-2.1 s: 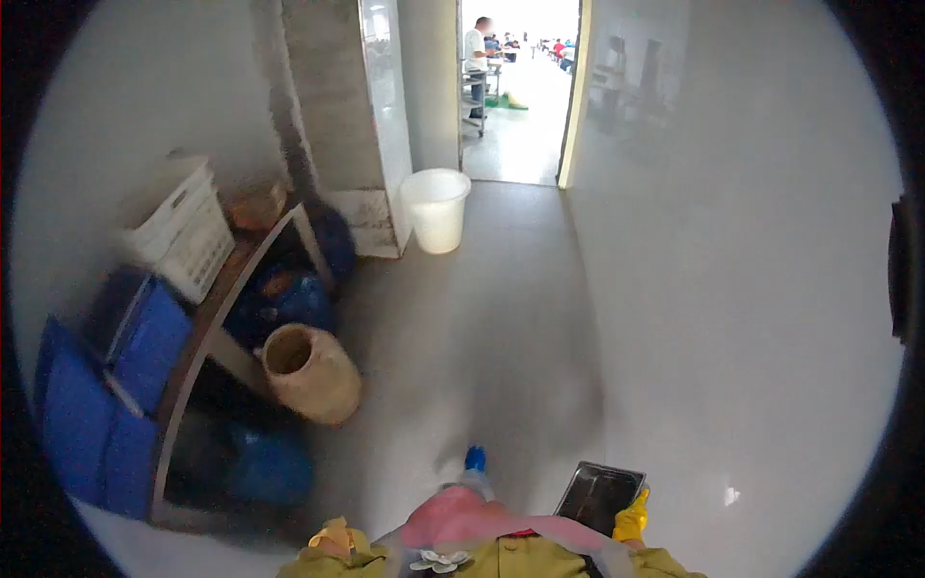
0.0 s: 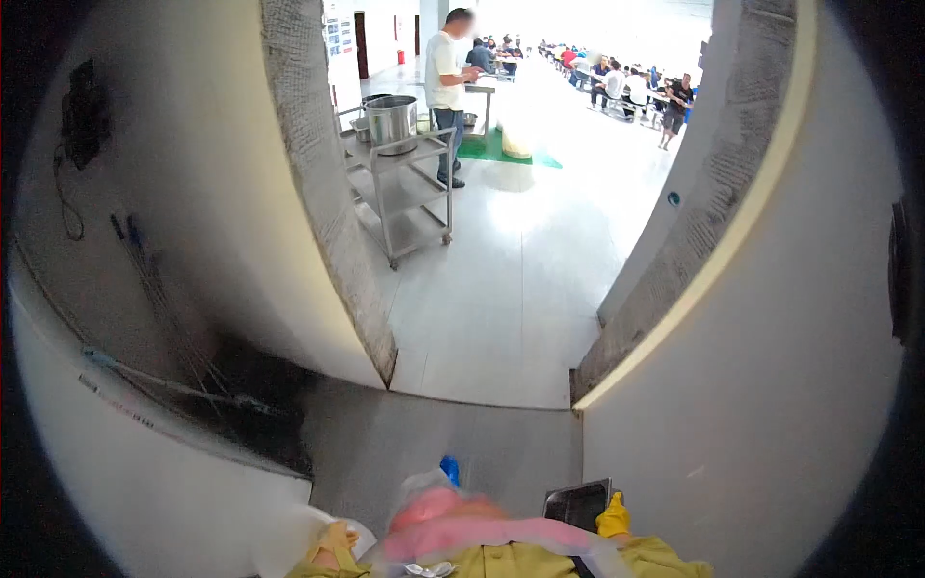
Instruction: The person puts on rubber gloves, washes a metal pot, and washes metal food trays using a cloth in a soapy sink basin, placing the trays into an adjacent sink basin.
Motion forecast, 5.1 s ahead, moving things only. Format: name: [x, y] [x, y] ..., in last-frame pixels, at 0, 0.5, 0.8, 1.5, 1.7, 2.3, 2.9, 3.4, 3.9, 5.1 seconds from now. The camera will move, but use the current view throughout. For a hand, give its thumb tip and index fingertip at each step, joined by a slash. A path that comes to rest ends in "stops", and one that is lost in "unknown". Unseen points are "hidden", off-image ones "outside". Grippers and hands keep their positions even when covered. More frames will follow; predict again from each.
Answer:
square steel food pan: [577, 506] [561, 347] [547, 303] [491, 131] [465, 102] [398, 73] [358, 113] hidden hidden hidden
left hand: [346, 518]/[353, 523] [398, 319]/[400, 327] [411, 254]/[414, 264] [389, 233]/[389, 239] [383, 223]/[385, 229] [399, 207]/[393, 212] [405, 187]/[399, 192] [444, 233]/[445, 240] [531, 296]/[525, 299] outside
right hand: [602, 514]/[617, 497] [593, 341]/[601, 342] [573, 285]/[576, 299] [513, 130]/[513, 121] [488, 101]/[487, 93] [410, 68]/[414, 62] [382, 97]/[384, 99] [352, 104]/[346, 108] [396, 257]/[391, 267] outside

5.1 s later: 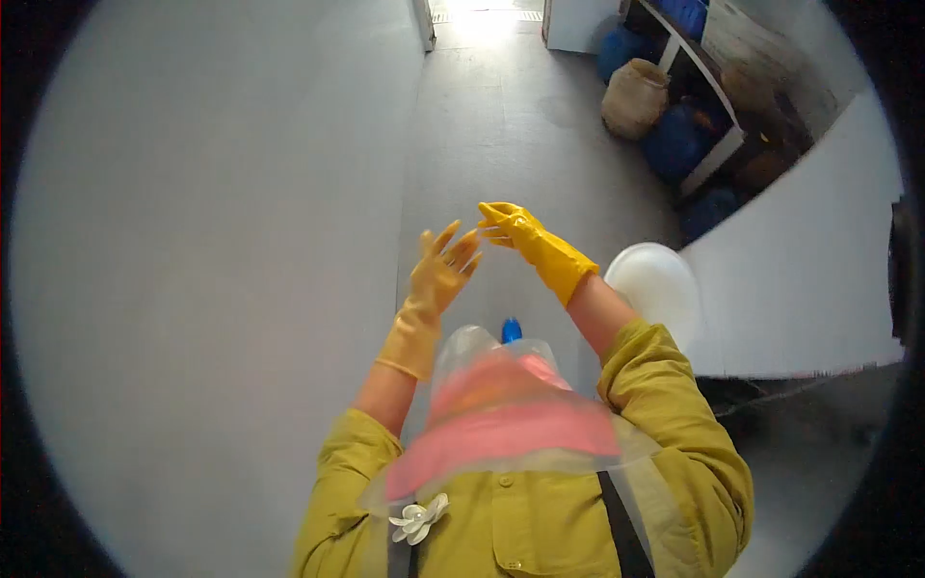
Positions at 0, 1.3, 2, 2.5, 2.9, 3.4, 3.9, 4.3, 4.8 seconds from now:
pale yellow rubber glove: [434, 289] [520, 28] outside outside hidden hidden hidden hidden outside
left hand: [451, 294]/[470, 279] outside/[537, 3] outside outside outside outside outside outside outside
right hand: [498, 236]/[490, 243] [522, 6]/[526, 8] outside outside unknown

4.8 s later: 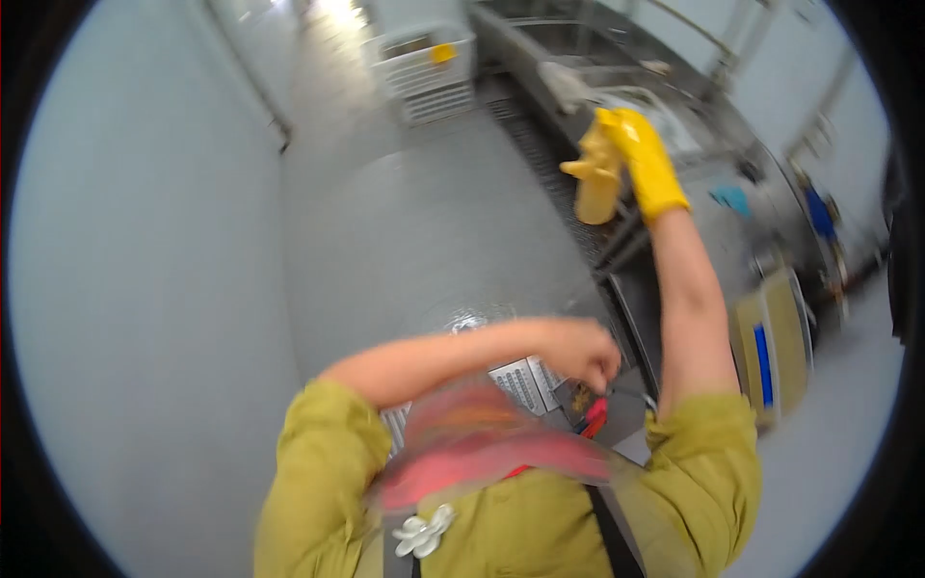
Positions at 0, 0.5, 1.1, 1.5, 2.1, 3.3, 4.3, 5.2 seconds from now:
pale yellow rubber glove: [597, 176] [499, 125] [544, 63] [560, 47] [610, 51] [653, 92] hidden hidden
long-handled steel pot: [766, 266] [766, 266] [766, 266] [766, 266] [766, 266] [766, 266] [766, 266] [764, 222]
left hand: [599, 377]/[602, 371] [520, 85]/[532, 85] [534, 35]/[544, 42] [545, 39]/[557, 41] [611, 32]/[612, 34] [662, 106]/[672, 107] [639, 91]/[646, 96] [642, 102]/[644, 110]
right hand: [615, 124]/[617, 116] [533, 68]/[537, 72] [549, 90]/[568, 77] [570, 68]/[572, 54] [619, 59]/[619, 63] [628, 84]/[627, 81] [752, 197]/[761, 199] [760, 196]/[760, 202]

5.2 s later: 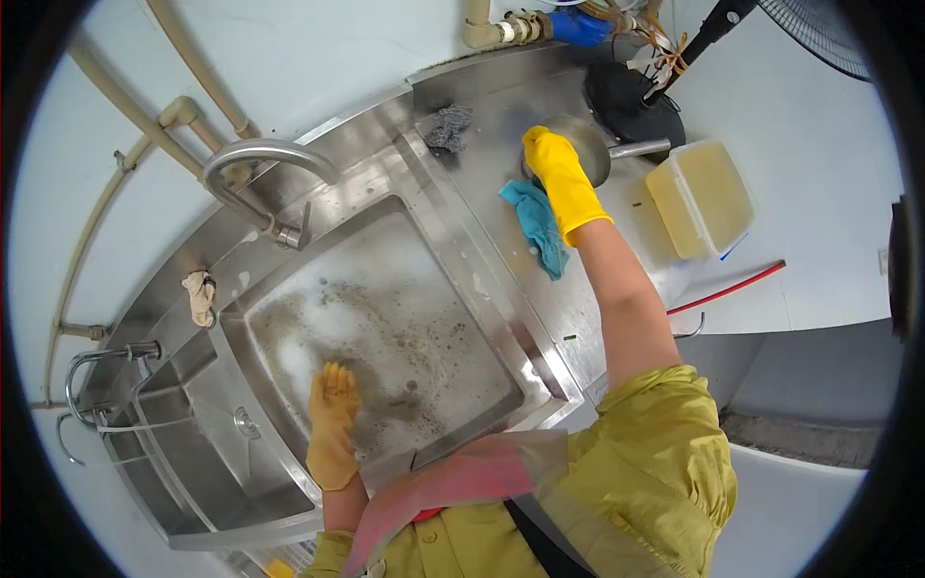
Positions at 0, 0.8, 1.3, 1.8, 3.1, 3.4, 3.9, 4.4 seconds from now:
long-handled steel pot: [572, 153] [557, 167] [551, 168] [533, 174] [419, 283] [380, 321] [238, 387] [178, 410]
left hand: [314, 375]/[326, 366] [318, 388]/[330, 377] [327, 391]/[338, 380] [330, 397]/[342, 389] [320, 430]/[332, 418] [292, 436]/[307, 412] [285, 422]/[298, 402] [293, 439]/[303, 422]
right hand: [529, 144]/[528, 142] [592, 173]/[596, 164] [551, 218]/[547, 223] [537, 242]/[536, 243] [450, 355]/[455, 347] [417, 392]/[425, 387] [294, 428]/[299, 412] [226, 428]/[229, 415]

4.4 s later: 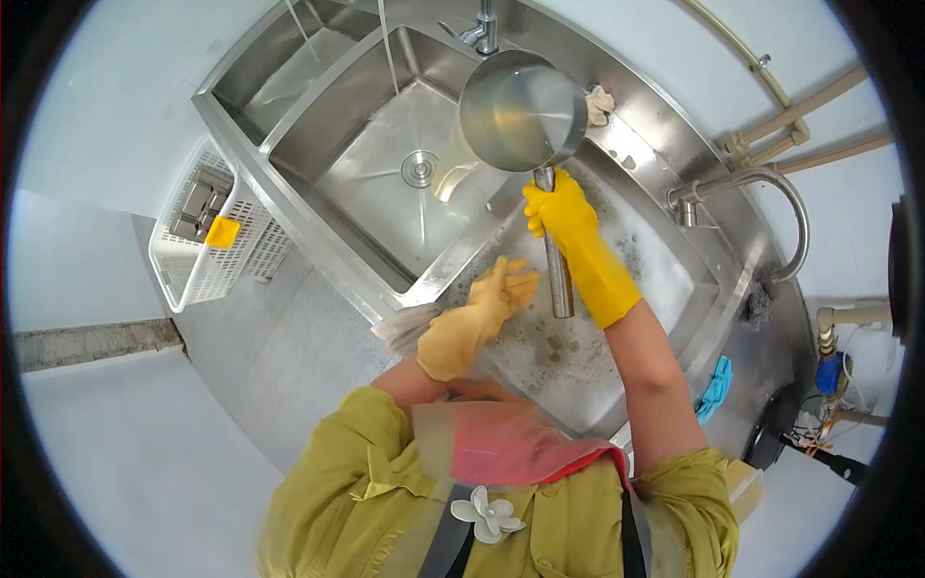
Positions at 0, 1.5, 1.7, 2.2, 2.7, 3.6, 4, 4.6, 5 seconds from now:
long-handled steel pot: [522, 113] [540, 205] [489, 174] [513, 139] [622, 214] [758, 496] [745, 527] [740, 498] [740, 498]
blue cloth: [715, 389] [715, 389] [715, 389] [715, 389] [715, 389] [715, 389] [715, 389] [715, 389] [638, 298]
left hand: [504, 259]/[523, 265] [536, 275]/[540, 279] [529, 286]/[531, 281] [515, 262]/[525, 271] [520, 244]/[542, 254] [582, 280]/[596, 294] [577, 280]/[590, 294] [568, 288]/[562, 281] [556, 273]/[554, 265]
right hand: [525, 187]/[532, 184] [558, 284]/[570, 274] [517, 251]/[536, 233] [509, 211]/[520, 209] [604, 289]/[593, 287] [730, 500]/[725, 500] [729, 525]/[721, 528] [721, 400]/[742, 392] [651, 306]/[665, 291]

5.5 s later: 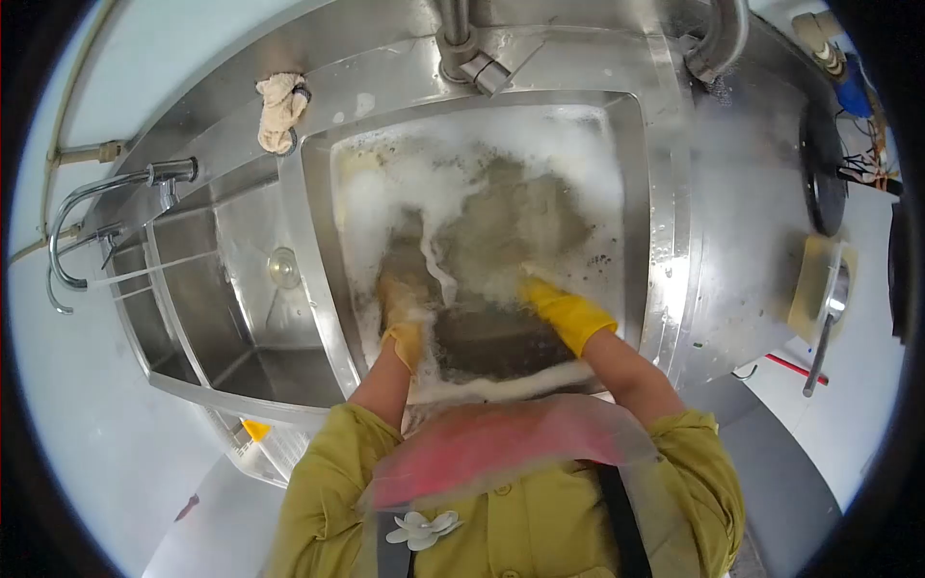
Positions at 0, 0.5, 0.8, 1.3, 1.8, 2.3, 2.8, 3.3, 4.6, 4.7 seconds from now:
blue cloth: [509, 254] [481, 297] [526, 249] [525, 234] [436, 210] [464, 265] [576, 180] [448, 296] [554, 223] [555, 224]
steel compartment food tray: [499, 238] [473, 242] [478, 254] [472, 249] [468, 272] [467, 243] [446, 298] [505, 294] [227, 273] [226, 280]
left hand: [410, 305]/[414, 301] [419, 325]/[415, 319] [443, 328]/[444, 315] [456, 286]/[455, 281] [469, 295]/[464, 294] [460, 281]/[456, 277] [396, 364]/[386, 336] [473, 348]/[491, 334] [193, 369]/[193, 367] [206, 374]/[206, 374]
right hand: [538, 293]/[546, 281] [512, 305]/[506, 285] [535, 280]/[538, 253] [532, 241]/[530, 217] [459, 206]/[435, 179] [492, 256]/[484, 232] [575, 167]/[575, 153] [441, 280]/[418, 267] [549, 259]/[561, 244] [549, 255]/[562, 239]

